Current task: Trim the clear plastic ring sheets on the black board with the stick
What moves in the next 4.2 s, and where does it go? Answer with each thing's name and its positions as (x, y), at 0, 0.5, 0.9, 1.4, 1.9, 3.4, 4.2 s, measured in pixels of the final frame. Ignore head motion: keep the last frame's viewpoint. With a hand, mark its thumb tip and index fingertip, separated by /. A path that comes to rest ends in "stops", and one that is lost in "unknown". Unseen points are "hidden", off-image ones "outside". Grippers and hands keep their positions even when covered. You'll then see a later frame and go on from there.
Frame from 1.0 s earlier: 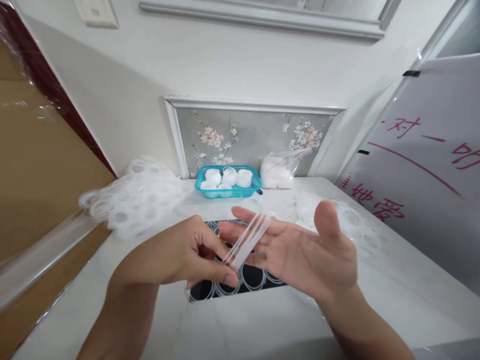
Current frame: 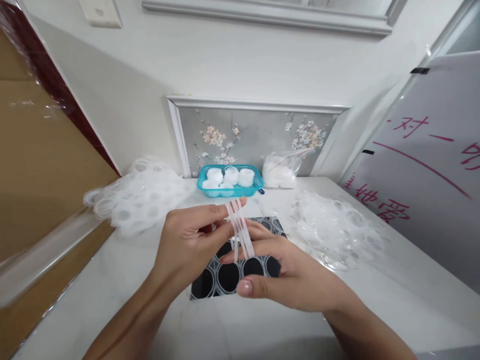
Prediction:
bunch of translucent white plastic rings: (241, 230) (239, 221) (252, 234) (255, 236) (237, 239) (254, 245) (238, 206)
left hand: (236, 214)/(245, 207) (246, 224)/(249, 199) (260, 250)/(267, 204) (250, 226)/(256, 211) (257, 245)/(256, 230) (262, 279)/(269, 262) (245, 210)/(250, 189)
right hand: (234, 310)/(215, 270) (258, 250)/(226, 235) (279, 263)/(239, 240) (266, 275)/(251, 271) (260, 268)/(225, 244) (313, 193)/(254, 211) (238, 260)/(225, 225)

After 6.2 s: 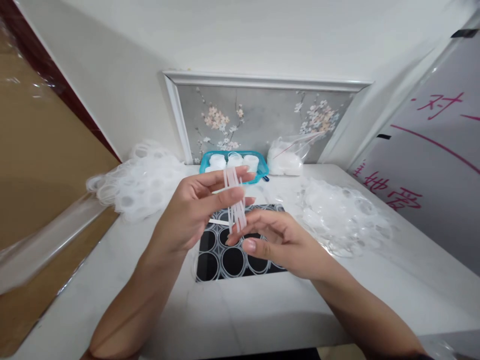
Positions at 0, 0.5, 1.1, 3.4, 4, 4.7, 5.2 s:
bunch of translucent white plastic rings: (235, 199) (240, 188) (242, 197) (257, 264) (250, 207) (247, 210) (252, 227)
left hand: (246, 191)/(249, 171) (262, 199)/(255, 176) (240, 175)/(261, 169) unknown
right hand: (241, 249)/(234, 235) (234, 257)/(222, 236) (229, 247)/(222, 226) (285, 216)/(249, 206) (262, 232)/(247, 212) (244, 245)/(243, 250) (268, 226)/(251, 216)

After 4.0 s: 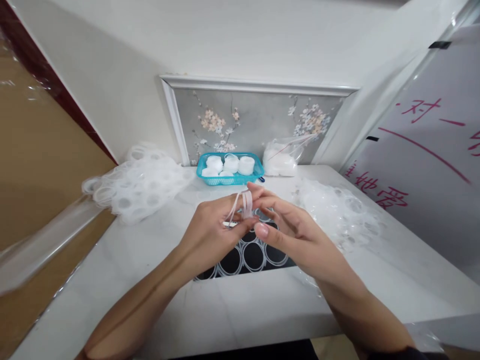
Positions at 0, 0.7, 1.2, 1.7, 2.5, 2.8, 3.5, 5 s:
bunch of translucent white plastic rings: (244, 206) (242, 209) (246, 225) (249, 228) (272, 207) (263, 200) (263, 208) (269, 213)
left hand: (259, 218)/(268, 195) (239, 228)/(255, 196) (262, 250)/(270, 223) (259, 257)/(274, 203) (259, 222)/(268, 223) (255, 217)/(260, 219) (252, 227)/(246, 222) (270, 225)/(269, 215)
right hand: (255, 228)/(241, 210) (239, 241)/(238, 246) (261, 223)/(245, 214) (240, 257)/(230, 241) (287, 191)/(277, 189) (281, 182)/(272, 183) (279, 190)/(267, 189) (301, 189)/(239, 190)

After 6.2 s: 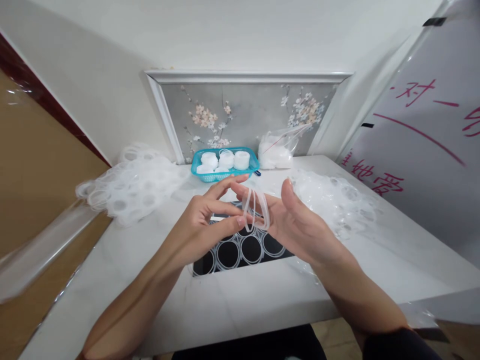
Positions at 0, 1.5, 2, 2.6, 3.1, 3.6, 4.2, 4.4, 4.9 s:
bunch of translucent white plastic rings: (256, 208) (219, 156) (215, 172) (223, 172) stops
thin flat pale stick: (221, 219) (221, 219) (221, 219) (221, 219) (227, 205) (236, 201) (219, 211) (219, 211) (246, 174)
left hand: (251, 219)/(258, 223) (222, 220)/(225, 195) (207, 214)/(210, 183) (202, 208)/(207, 186) (203, 231)/(201, 230) (221, 267)/(220, 237) (221, 273)/(219, 240) stops
right hand: (283, 174)/(228, 186) (219, 157)/(218, 157) (215, 171)/(219, 174) (215, 187)/(222, 190) (223, 216)/(228, 221) (224, 207)/(222, 201) (208, 224)/(207, 228) (208, 224)/(208, 228) (226, 187)/(220, 189)

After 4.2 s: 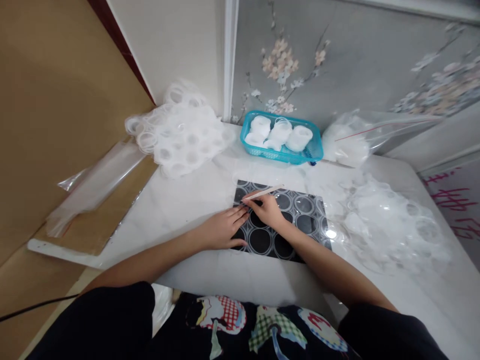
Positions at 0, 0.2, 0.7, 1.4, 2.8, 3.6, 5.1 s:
thin flat pale stick: (263, 193) (262, 192) (315, 164) (286, 202) (343, 192) (323, 207) (340, 197)
left hand: (247, 246)/(250, 216) (247, 248)/(250, 216) (247, 250)/(251, 219) (253, 247)/(256, 215) (278, 251)/(279, 220) (290, 244)/(292, 217) (314, 243)/(307, 218)
right hand: (245, 200)/(242, 201) (245, 199)/(242, 201) (278, 169)/(268, 167) (263, 206)/(257, 207) (321, 186)/(313, 186) (305, 207)/(297, 207) (350, 193)/(340, 194)

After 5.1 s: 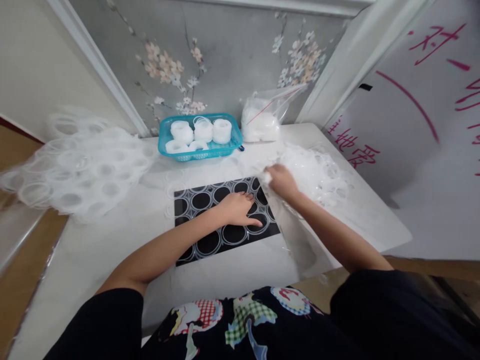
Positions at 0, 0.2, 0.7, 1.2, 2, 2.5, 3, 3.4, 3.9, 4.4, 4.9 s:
thin flat pale stick: (267, 177) (313, 145) (276, 182) (258, 202) (254, 192) (254, 194) (297, 151) (242, 188) (270, 176) (242, 192) (233, 220)
left hand: (260, 225)/(252, 205) (260, 223)/(252, 204) (261, 219)/(254, 201) (260, 223)/(255, 203) (252, 234)/(244, 206) (253, 233)/(245, 204) (251, 237)/(246, 208) (243, 241)/(237, 213) (237, 241)/(233, 216) (233, 241)/(228, 217) (230, 257)/(229, 220)
right hand: (274, 170)/(269, 173) (302, 151)/(298, 153) (259, 188)/(256, 190) (261, 190)/(254, 191) (243, 195)/(241, 199) (244, 197)/(241, 201) (280, 163)/(272, 161) (225, 200)/(225, 205) (241, 179)/(236, 182) (226, 202)/(224, 205) (229, 201)/(224, 203)

